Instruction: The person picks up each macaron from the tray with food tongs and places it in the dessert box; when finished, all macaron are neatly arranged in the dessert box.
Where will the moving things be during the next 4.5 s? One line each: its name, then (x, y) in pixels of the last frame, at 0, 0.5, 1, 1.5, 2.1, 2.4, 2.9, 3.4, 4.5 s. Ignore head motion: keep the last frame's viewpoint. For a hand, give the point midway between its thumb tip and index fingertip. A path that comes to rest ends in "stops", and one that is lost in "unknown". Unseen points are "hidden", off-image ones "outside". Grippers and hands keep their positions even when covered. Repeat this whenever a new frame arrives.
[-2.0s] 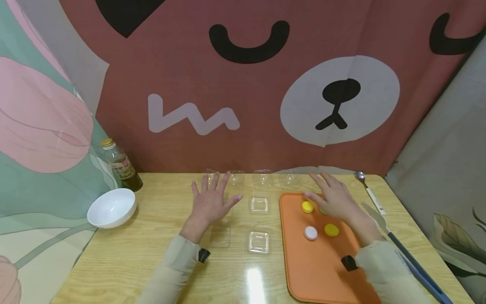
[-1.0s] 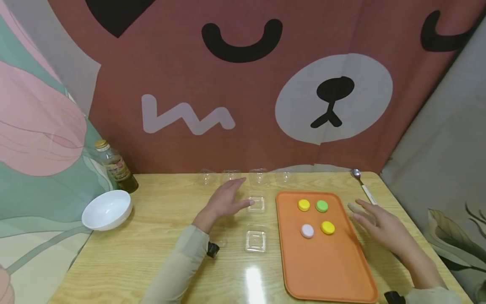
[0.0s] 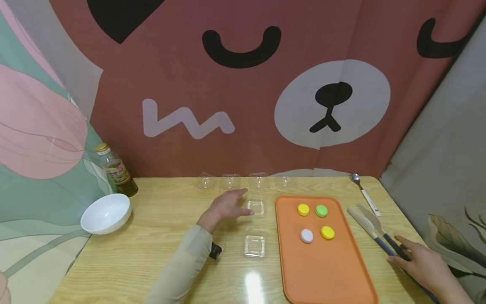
food tongs with blue handles: (392, 246) (392, 246) (391, 246) (390, 245) (396, 242) (397, 239) (376, 228) (359, 227) (345, 229)
right hand: (393, 250) (392, 249) (392, 249) (390, 250) (398, 243) (401, 240) (381, 232) (359, 230) (347, 232)

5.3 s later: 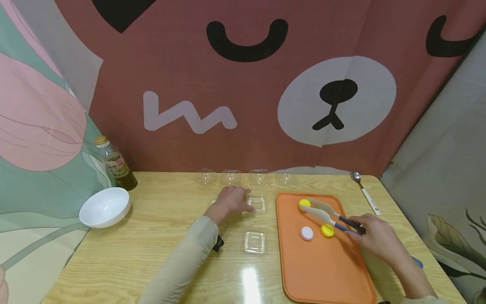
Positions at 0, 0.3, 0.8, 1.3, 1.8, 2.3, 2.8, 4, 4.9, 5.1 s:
food tongs with blue handles: (349, 227) (346, 224) (337, 217) (325, 210) (306, 207) (298, 208) (295, 207) (315, 207) (350, 214) (357, 217)
yellow macaron: (305, 204) (303, 201) (294, 196) (282, 193) (265, 193) (257, 199) stops
left hand: (255, 201) (255, 201) (255, 201) (255, 200) (255, 201) (256, 202) (256, 203) (255, 201) (233, 190) (225, 190)
right hand: (349, 230) (346, 225) (339, 219) (326, 212) (308, 208) (297, 210) (295, 209) (316, 209) (351, 217) (356, 220)

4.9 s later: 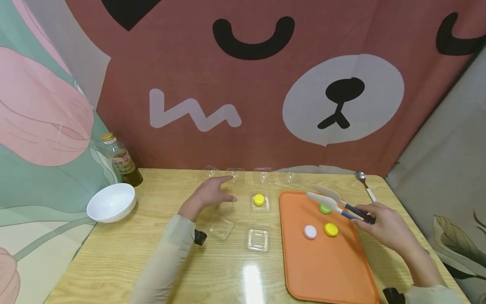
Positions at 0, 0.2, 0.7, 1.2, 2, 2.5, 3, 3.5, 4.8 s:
food tongs with blue handles: (355, 214) (361, 217) (368, 225) (369, 229) (367, 230) (367, 230) (361, 219) (340, 208) (276, 196)
green macaron: (325, 209) (325, 209) (325, 209) (325, 209) (325, 207) (325, 205) (317, 195) (297, 188) (238, 189)
left hand: (237, 187) (229, 188) (220, 195) stops
right hand: (355, 216) (360, 220) (369, 228) (370, 233) (368, 234) (368, 233) (362, 222) (341, 210) (277, 198)

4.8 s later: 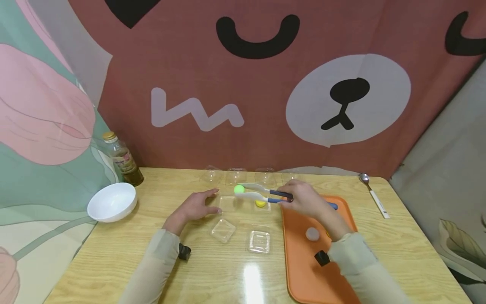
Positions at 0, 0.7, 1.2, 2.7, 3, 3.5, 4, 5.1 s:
food tongs with blue handles: (278, 198) (265, 200) (264, 201) (285, 198) (303, 199) (333, 213) (346, 227) (358, 249)
green macaron: (239, 190) (228, 196) (228, 198) stops
left hand: (222, 199) (222, 199) (222, 200) (222, 198) (219, 199) (214, 204) (224, 222) (225, 227)
right hand: (280, 199) (265, 202) (264, 203) (287, 201) (306, 201) (335, 216) (348, 229) (359, 253)

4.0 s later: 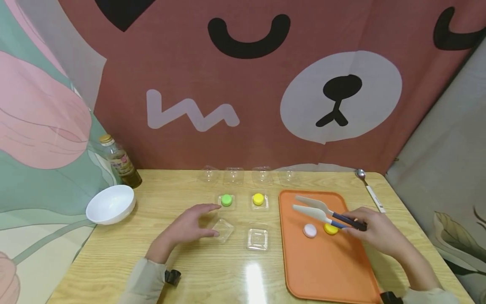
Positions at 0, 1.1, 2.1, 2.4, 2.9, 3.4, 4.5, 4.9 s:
food tongs with blue handles: (342, 222) (354, 243) (357, 249) (357, 249) (356, 249) (356, 244) (318, 219) (291, 218)
pale pink macaron: (310, 231) (310, 231) (310, 230) (310, 230) (308, 230) (309, 225) (270, 207) (244, 213)
right hand: (344, 225) (356, 248) (359, 255) (358, 254) (357, 253) (358, 247) (320, 222) (294, 221)

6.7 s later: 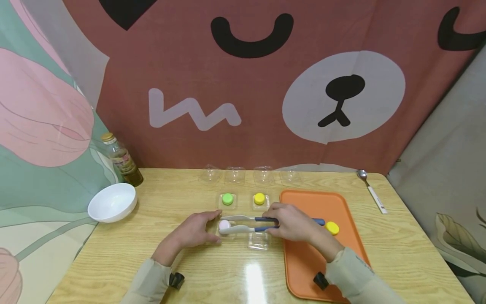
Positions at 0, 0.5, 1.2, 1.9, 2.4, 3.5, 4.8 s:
food tongs with blue handles: (264, 225) (265, 225) (293, 217) (339, 221) (363, 235) (379, 249) (374, 248)
left hand: (223, 225) (223, 226) (223, 226) (219, 224) (233, 223) (254, 232) (257, 234)
right hand: (265, 227) (267, 227) (295, 219) (341, 225) (365, 239) (381, 254) (375, 253)

